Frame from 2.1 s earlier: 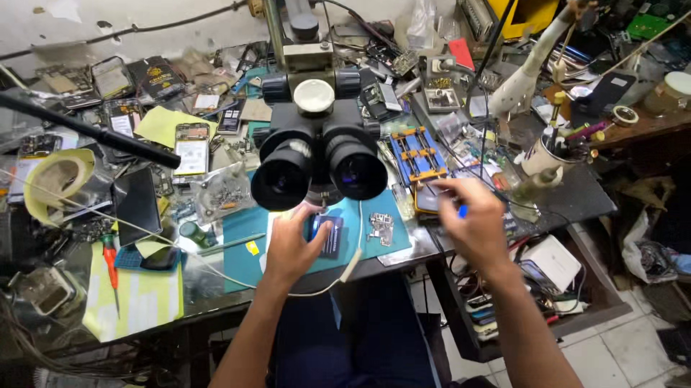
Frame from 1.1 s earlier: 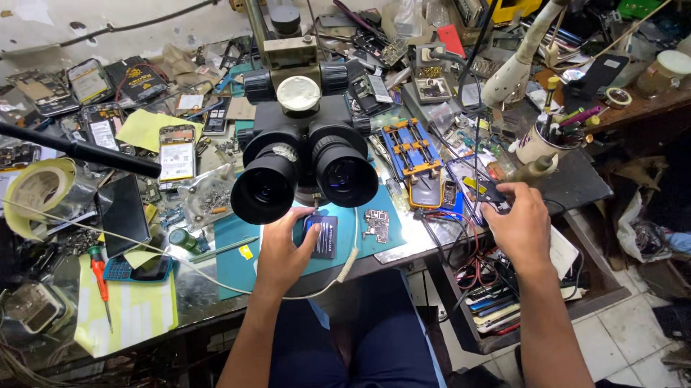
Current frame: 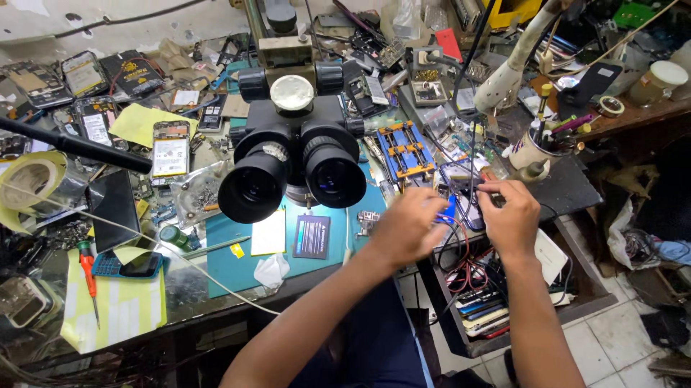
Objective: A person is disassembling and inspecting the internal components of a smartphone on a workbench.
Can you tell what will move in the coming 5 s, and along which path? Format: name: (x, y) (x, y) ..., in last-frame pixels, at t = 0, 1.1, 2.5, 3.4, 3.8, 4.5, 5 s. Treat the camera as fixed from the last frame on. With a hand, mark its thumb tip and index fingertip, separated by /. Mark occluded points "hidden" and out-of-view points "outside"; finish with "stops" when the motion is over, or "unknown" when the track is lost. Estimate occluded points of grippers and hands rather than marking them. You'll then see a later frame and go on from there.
opened blue smartphone chassis: (465, 199) (465, 199) (465, 199) (479, 191) (483, 183) (490, 195) (466, 197)
black motherboard cover plate: (491, 198) (496, 195) hidden (471, 186) (474, 185) (484, 194) (458, 197)
small yellow-taped shield piece: (464, 183) (464, 183) (464, 183) (464, 183) (464, 183) (472, 189) (448, 190)
left hand: (447, 226)/(449, 206) (477, 215)/(448, 171) (474, 231)/(443, 164) (456, 189)/(472, 167) (455, 165)/(463, 154) (452, 177)/(453, 161) (453, 203)/(453, 187)
right hand: (480, 192)/(481, 188) (488, 188)/(490, 183) (486, 190)/(490, 187) (466, 210)/(483, 187) (464, 211)/(485, 186) (479, 226)/(502, 204) (456, 229)/(479, 204)

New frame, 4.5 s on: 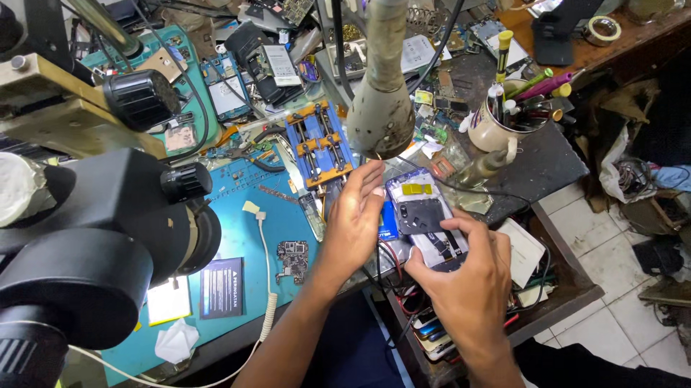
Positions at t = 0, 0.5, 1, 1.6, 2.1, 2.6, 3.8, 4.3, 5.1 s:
opened blue smartphone chassis: (425, 221) (385, 244) (277, 288) outside outside outside (178, 335) (143, 348) (141, 355)
black motherboard cover plate: (420, 216) (379, 237) (280, 279) outside outside outside (167, 325) (131, 337) (129, 345)
black phone battery: (221, 288) (221, 288) (221, 288) (221, 288) (211, 292) (199, 297) (252, 287) (212, 311) (212, 311)
white battery with yellow edges: (168, 300) (168, 300) (168, 300) (168, 300) (141, 312) (116, 310) stops
black stereo microscope: (86, 232) (86, 232) (86, 232) (86, 232) (86, 232) (86, 232) (86, 232) (86, 232) (230, 164)
small yellow-taped shield piece: (417, 189) (376, 205) (266, 251) (73, 362) (41, 386) (91, 360) (176, 290) (143, 301) (143, 307)
crumpled white tissue: (176, 342) (176, 342) (176, 342) (176, 342) (161, 359) hidden (99, 371) stops
left hand: (378, 192)/(381, 164) (371, 246)/(376, 213) (272, 289)/(268, 256) outside/(73, 376) outside outside/(102, 361) (167, 339)/(172, 298) (132, 348)/(141, 312) (126, 354)/(139, 319)
right hand: (419, 255)/(445, 224) (379, 282)/(403, 250) (273, 340)/(285, 293) (150, 332)/(134, 304) (129, 355)/(106, 317) (173, 350)/(149, 336) (258, 263)/(270, 219) (174, 315)/(226, 245) (198, 222)/(244, 171)

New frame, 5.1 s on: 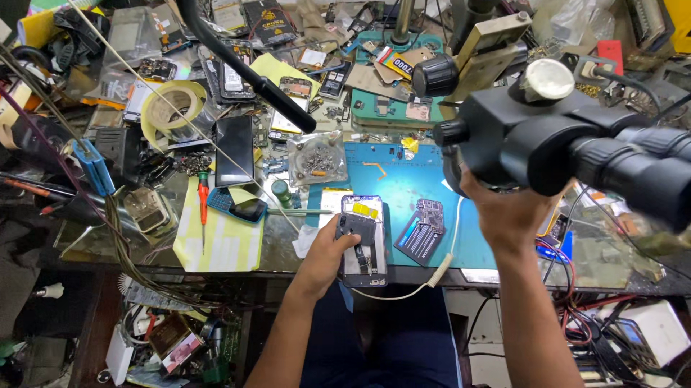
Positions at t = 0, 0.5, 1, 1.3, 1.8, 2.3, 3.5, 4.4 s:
opened blue smartphone chassis: (364, 240) (367, 238) (388, 208) (387, 203) (390, 204) (389, 209) stops
black motherboard cover plate: (356, 230) (361, 226) (384, 196) (381, 190) (386, 192) (385, 197) (390, 200) (392, 198)
black phone battery: (419, 238) (419, 238) (419, 238) (421, 235) (430, 212) stops
black stereo microscope: (545, 135) (571, 120) (555, 120) stops
small yellow-taped shield piece: (365, 210) (369, 208) (392, 180) (390, 175) (394, 177) (395, 181) hidden (403, 183)
left hand: (359, 233)/(365, 216) (361, 232)/(366, 212) (386, 206)/(385, 182) (385, 202)/(385, 176) (390, 202)/(388, 177) (389, 207)/(386, 181) stops
right hand: (468, 166)/(550, 143) (499, 156)/(560, 115) (417, 230)/(426, 197) (412, 262)/(414, 205) (427, 228)/(419, 199) (444, 220)/(439, 193) (611, 192)/(643, 180) outside

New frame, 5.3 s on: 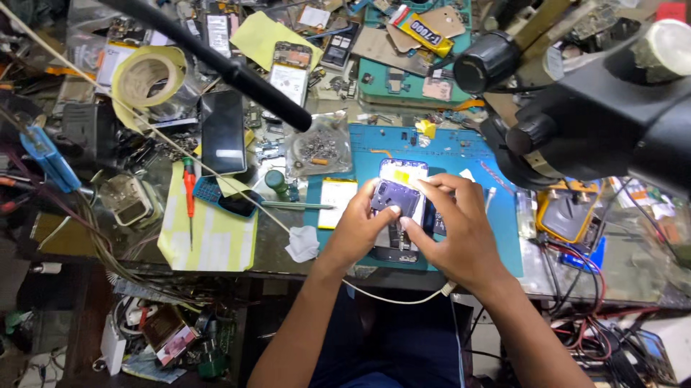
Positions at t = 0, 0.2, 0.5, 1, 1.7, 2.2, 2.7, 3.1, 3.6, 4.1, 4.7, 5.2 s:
opened blue smartphone chassis: (398, 211) (398, 210) (398, 209) (399, 209) (401, 209) (401, 212) (401, 209) (399, 209) (402, 194) (401, 209) stops
black motherboard cover plate: (395, 198) (395, 199) (401, 203) (464, 190) (454, 170) (447, 168) stops
small yellow-taped shield piece: (403, 177) (402, 175) (402, 177) (404, 180) (408, 180) (414, 182) (445, 177) (440, 170) (451, 173) stops
left hand: (400, 208)/(395, 175) (398, 202)/(395, 176) (378, 181)/(399, 173) (385, 189)/(399, 175) (389, 196)/(397, 174) (374, 182)/(402, 174) (367, 180)/(400, 176) (366, 180)/(398, 175) (367, 178)/(398, 169) (369, 182)/(398, 174) (399, 207)/(398, 175) (400, 207)/(398, 174)
right hand: (408, 220)/(415, 184) (403, 219)/(410, 184) (405, 209)/(409, 187) (488, 192)/(492, 183) (463, 170)/(468, 157) (419, 188)/(413, 170) (457, 177)/(455, 165) (441, 185)/(439, 174) (382, 209)/(378, 202) (441, 192)/(436, 184) (470, 184)/(459, 175) (453, 226)/(463, 198)

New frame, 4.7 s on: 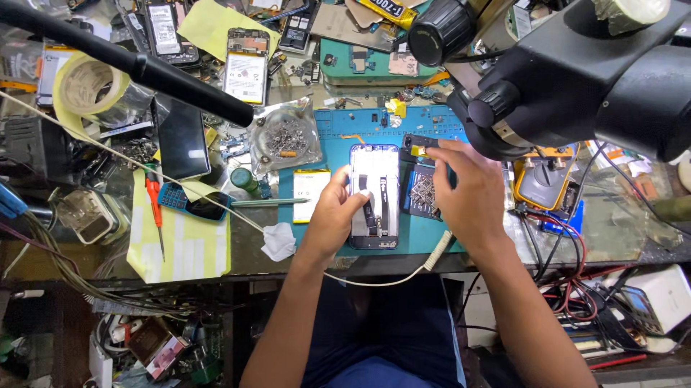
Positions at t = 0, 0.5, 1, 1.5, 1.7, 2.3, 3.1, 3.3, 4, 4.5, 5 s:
opened blue smartphone chassis: (374, 196) (373, 196) (373, 196) (373, 197) (374, 202) (373, 203) (374, 211) (374, 211) (371, 215) (376, 205) (376, 202)
phone motherboard: (423, 190) (427, 192) (428, 193) (438, 200) (448, 190) (391, 159) (366, 158) (362, 158) (359, 166) (362, 159) (368, 145)
left hand: (370, 193)/(367, 160) (371, 193)/(367, 159) (370, 193)/(365, 160) (368, 191)/(365, 160) (365, 185)/(368, 163) (357, 184)/(372, 183) (362, 196)/(372, 166) (360, 198)/(366, 169) (356, 204)/(364, 185) (360, 203)/(370, 175) (359, 202)/(370, 178)
right hand: (440, 161)/(428, 154) (427, 206)/(434, 177) (424, 202)/(426, 184) (432, 211)/(431, 184) (442, 195)/(455, 173) (406, 152)/(405, 152) (378, 186)/(372, 143) (379, 185)/(369, 140) (375, 185)/(366, 151) (377, 183)/(370, 147) (387, 170)/(376, 139)

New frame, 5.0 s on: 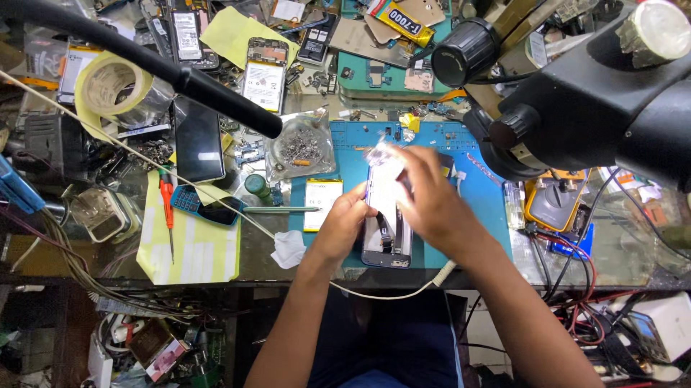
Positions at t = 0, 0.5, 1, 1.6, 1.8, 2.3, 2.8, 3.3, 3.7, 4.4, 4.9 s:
phone motherboard: (384, 157) (421, 148) (402, 176) (396, 182) stops
left hand: (371, 213)/(383, 189) (375, 211)/(381, 178) (376, 220)/(382, 174) (379, 219)/(383, 176) (375, 217)/(382, 179) (374, 204)/(385, 178) (376, 205)/(386, 178) (374, 206)/(384, 179) (376, 200)/(387, 178) (382, 201)/(394, 182) (386, 216)/(384, 173)
right hand: (403, 184)/(394, 152) (434, 166)/(426, 133) (423, 173)/(426, 161) (418, 179)/(422, 165) (419, 180)/(424, 165) (417, 180)/(421, 166) (417, 182)/(420, 170) (420, 180)/(422, 170) (417, 181)/(419, 169) (410, 184)/(421, 171) (409, 180)/(418, 168)

